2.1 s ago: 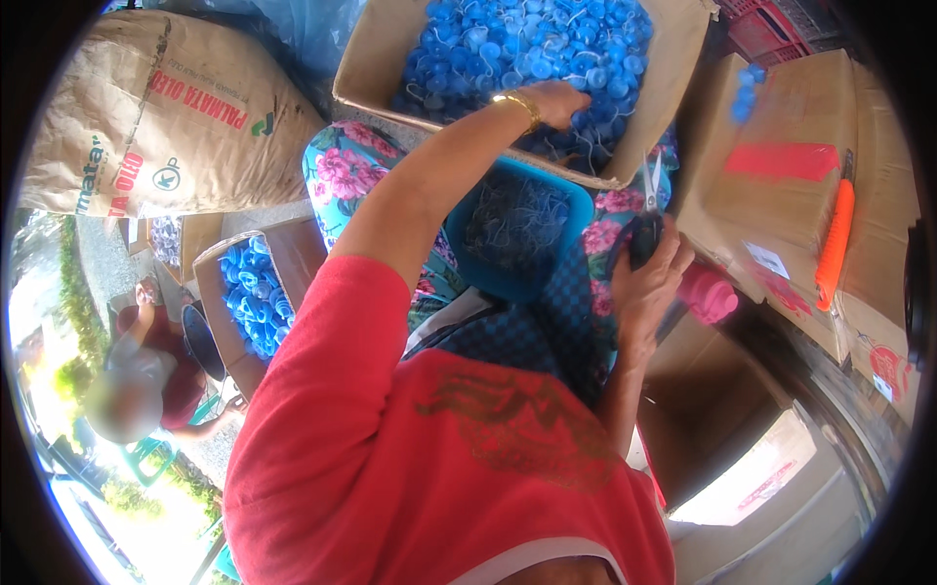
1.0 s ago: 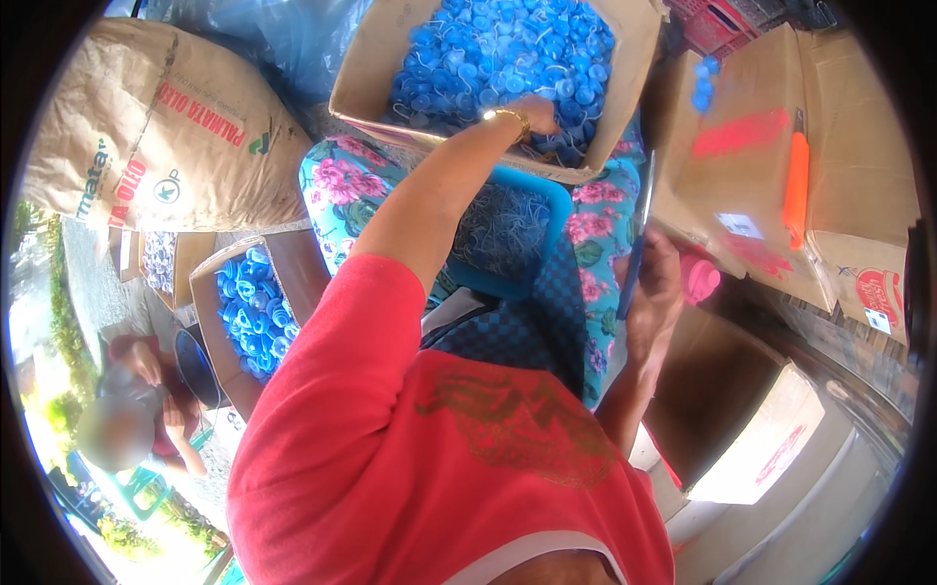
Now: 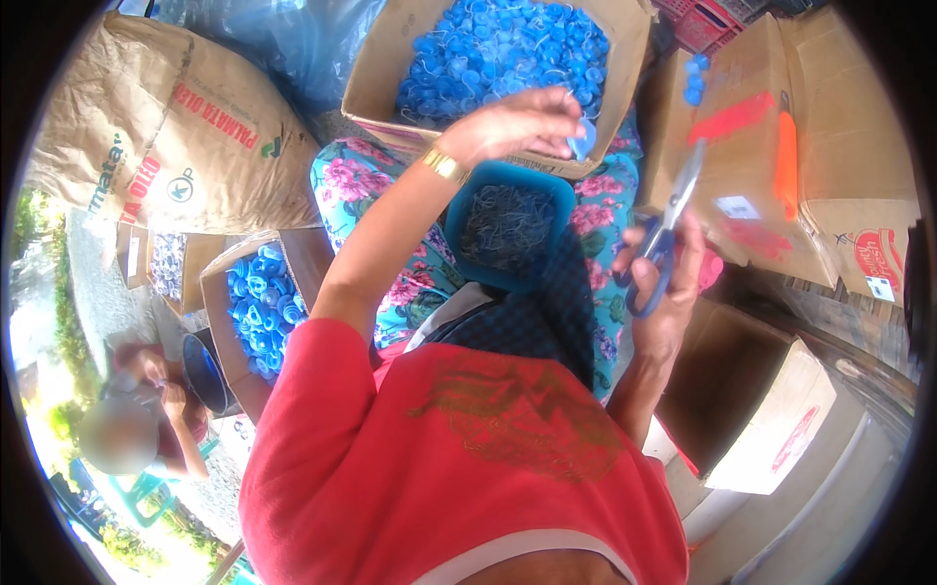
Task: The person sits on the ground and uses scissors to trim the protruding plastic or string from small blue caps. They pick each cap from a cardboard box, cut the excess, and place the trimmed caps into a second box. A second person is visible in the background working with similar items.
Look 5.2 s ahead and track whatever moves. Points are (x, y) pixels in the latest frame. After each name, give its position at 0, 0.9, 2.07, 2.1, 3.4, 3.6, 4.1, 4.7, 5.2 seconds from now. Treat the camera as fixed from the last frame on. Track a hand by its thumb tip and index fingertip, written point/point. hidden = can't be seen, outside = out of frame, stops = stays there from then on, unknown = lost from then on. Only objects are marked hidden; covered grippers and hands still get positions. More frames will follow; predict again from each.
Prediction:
blue-handled scissors: (662, 234) (608, 211) (612, 227) (607, 221) (607, 267) (606, 261) (612, 312) (582, 320) (572, 320)
small blue plastic cap: (581, 139) (558, 194) (561, 197) (562, 197) (512, 223) (517, 236) (524, 256) (521, 270) (518, 272)
left hand: (581, 132)/(581, 127) (537, 178)/(565, 167) (531, 192)/(541, 194) (536, 193)/(544, 196) (513, 199)/(538, 205) (525, 210)/(555, 207) (525, 236)/(572, 207) (539, 251)/(588, 241) (535, 256)/(578, 253)
right hand: (634, 258)/(677, 207) (602, 225)/(621, 196) (603, 238)/(618, 191) (595, 237)/(613, 188) (590, 268)/(604, 230) (580, 268)/(601, 226) (587, 338)/(601, 280) (556, 349)/(560, 308) (545, 343)/(553, 314)

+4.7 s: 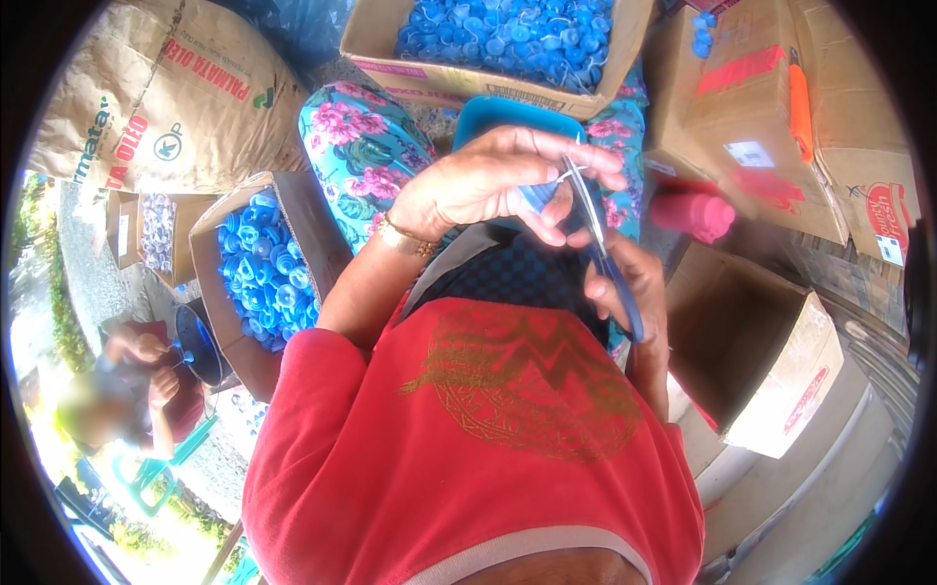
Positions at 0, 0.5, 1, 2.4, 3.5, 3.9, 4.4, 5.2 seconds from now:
blue-handled scissors: (602, 252) (590, 254) (597, 224) (676, 144) stops
small blue plastic cap: (539, 192) (534, 195) (545, 213) (534, 149) (527, 150) (555, 148) (545, 153) (547, 178)
orange utility knife: (801, 107) (801, 107) (801, 107) (794, 107) (609, 154) (625, 199) (584, 183) (561, 220)
left hand: (560, 167)/(608, 165) (556, 173)/(596, 179) (567, 186)/(594, 174) (536, 159)/(557, 123) (522, 149)/(533, 125) (555, 160)/(564, 121) (539, 145)/(554, 126) (546, 181)/(568, 155)
right hand: (574, 284)/(577, 241) (561, 279)/(568, 249) (575, 237)/(582, 215) (798, 140)/(811, 130) (573, 185)/(584, 137) (595, 194)/(600, 165) (588, 190)/(585, 149) (573, 196)/(580, 161)

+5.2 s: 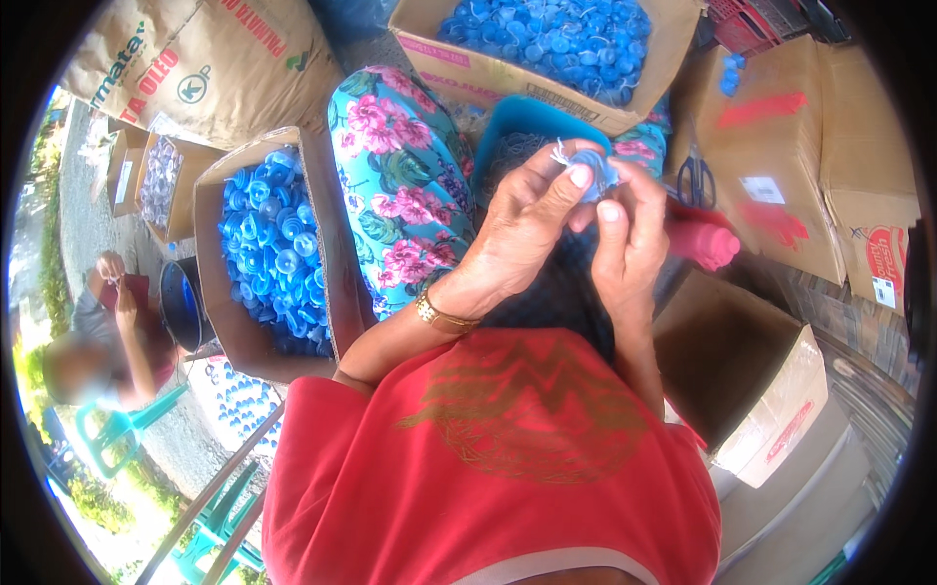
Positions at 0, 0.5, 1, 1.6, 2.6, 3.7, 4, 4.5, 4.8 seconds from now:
small blue plastic cap: (589, 174) (589, 165) (588, 158) (592, 155) (590, 148) (583, 141) (589, 145) (589, 154) (597, 161)
orange utility knife: (611, 208) (613, 208) (615, 194) (623, 190) (600, 192) (605, 193) (600, 188) (611, 195) (617, 230)
left hand: (590, 175)/(608, 157) (588, 160)/(611, 141) (588, 152)/(607, 133) (598, 153)/(613, 136) (580, 133)/(597, 117) (576, 129)/(587, 114) (578, 134)/(583, 124) (589, 149)/(603, 131) (595, 154)/(613, 135)
right hand: (609, 195)/(618, 164) (610, 202)/(616, 160) (613, 190)/(611, 157) (627, 185)/(619, 148) (598, 189)/(619, 147) (601, 190)/(612, 150) (596, 187)/(619, 143) (608, 189)/(618, 153) (618, 188)/(621, 149)

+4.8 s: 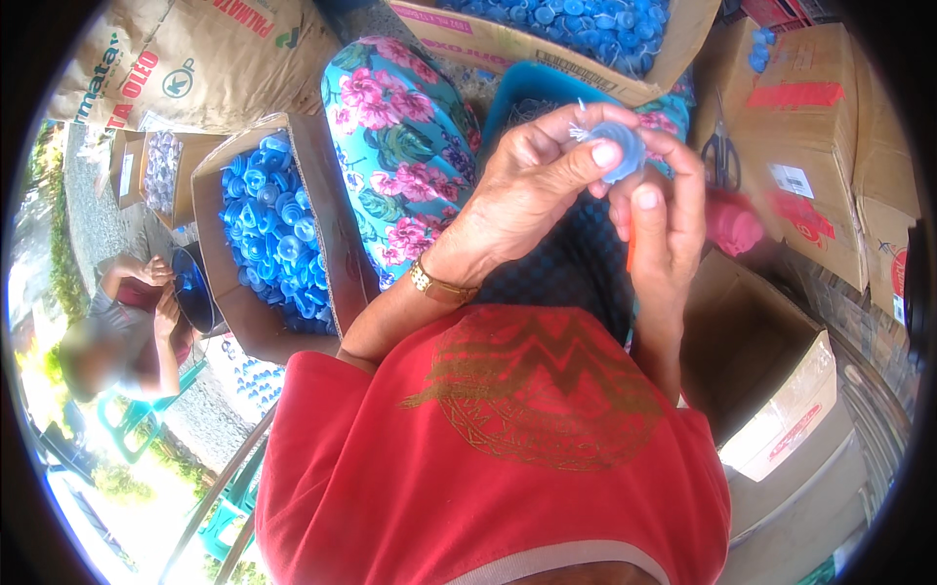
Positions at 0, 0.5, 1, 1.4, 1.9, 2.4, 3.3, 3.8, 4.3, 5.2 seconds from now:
small blue plastic cap: (616, 151) (622, 165) (607, 131) (608, 148) (607, 126) (613, 140) (613, 149) (613, 155) (608, 152) hidden
orange utility knife: (635, 227) (635, 226) (617, 179) (626, 187) (623, 186) (623, 184) (635, 224) (632, 190) (624, 198) (591, 223)
left hand: (615, 145)/(636, 119) (621, 157)/(640, 134) (601, 121)/(621, 107) (610, 139)/(631, 127) (596, 112)/(624, 97) (602, 123)/(630, 115) (603, 123)/(634, 125) (605, 129)/(637, 134) (592, 115)/(623, 133) (307, 119)/(310, 95)
right hand: (640, 180)/(644, 135) (650, 173)/(649, 135) (615, 182)/(644, 132) (626, 188)/(641, 141) (620, 191)/(641, 141) (624, 190)/(644, 139) (648, 184)/(639, 141) (636, 185)/(644, 146) (624, 201)/(639, 152) (579, 172)/(571, 150)

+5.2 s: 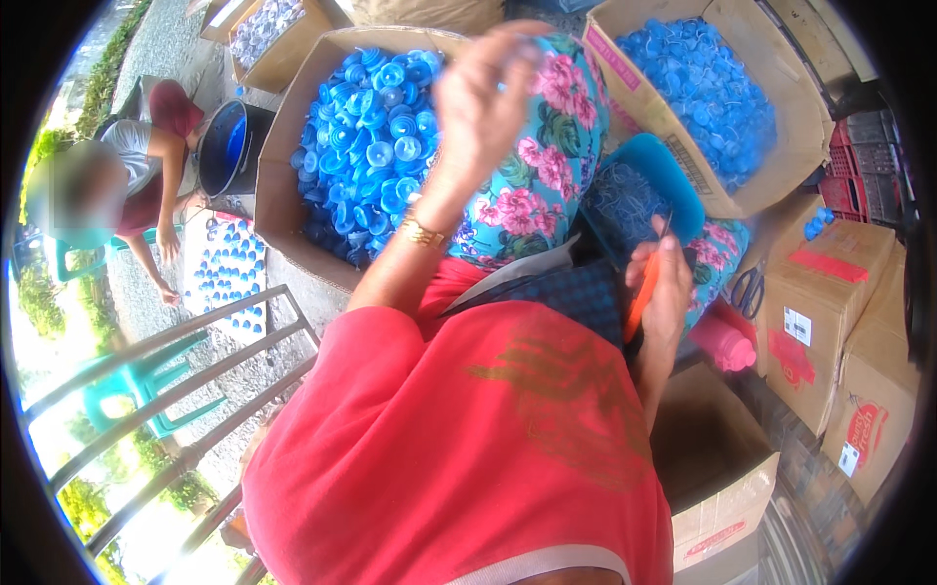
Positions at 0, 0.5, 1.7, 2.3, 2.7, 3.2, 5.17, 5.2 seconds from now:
orange utility knife: (646, 282) (674, 294) (741, 370) (738, 442) (752, 422) (757, 411) (872, 404) (882, 394)
left hand: (529, 59)/(538, 45) (499, 63)/(495, 32) (442, 124)/(432, 91) (427, 139)/(429, 120) (434, 139)/(413, 107) (413, 172)/(389, 133) (429, 86)/(419, 57) (430, 88)/(418, 58)
right hand: (661, 237)/(655, 219) (663, 270)/(695, 241) (751, 340)/(785, 327) (760, 417)/(780, 420) (777, 404)/(799, 405) (780, 392)/(795, 393) (864, 404)/(891, 404) unknown

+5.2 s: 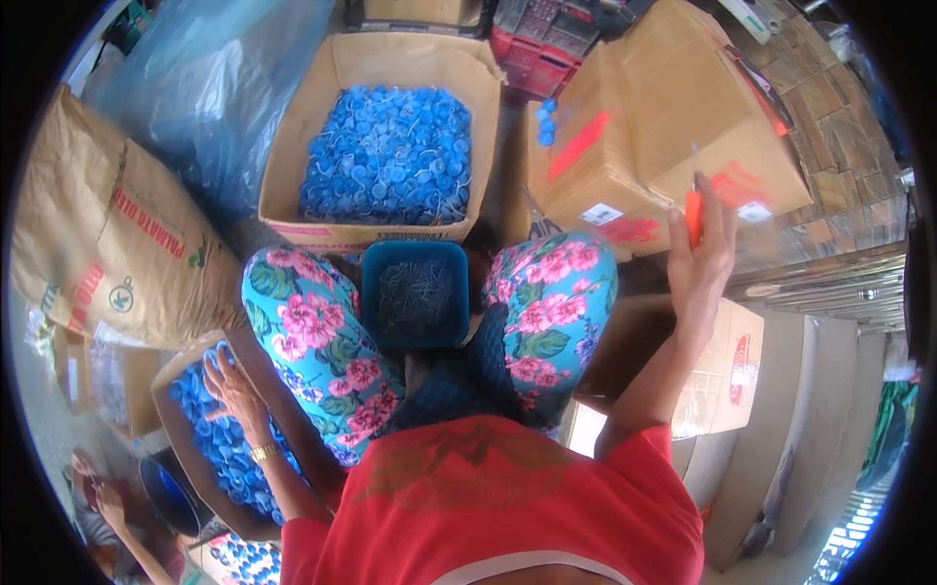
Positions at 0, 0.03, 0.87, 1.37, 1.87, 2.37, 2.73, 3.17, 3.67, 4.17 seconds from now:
cardboard box of trimmed blue caps: (254, 431) (254, 431) (254, 431) (254, 431) (254, 431) (254, 431) (255, 424) (264, 420) (258, 428) (259, 459)
left hand: (241, 361)/(217, 347) (242, 361)/(217, 348) (248, 360)/(229, 348) (253, 351)/(231, 339) (227, 353)/(200, 339) (201, 351)/(187, 327) (198, 356)/(192, 339) (189, 363)/(179, 360) (180, 366)/(180, 360) (181, 437)/(177, 433)
right hand: (686, 219)/(711, 183) (688, 199)/(711, 162) unknown

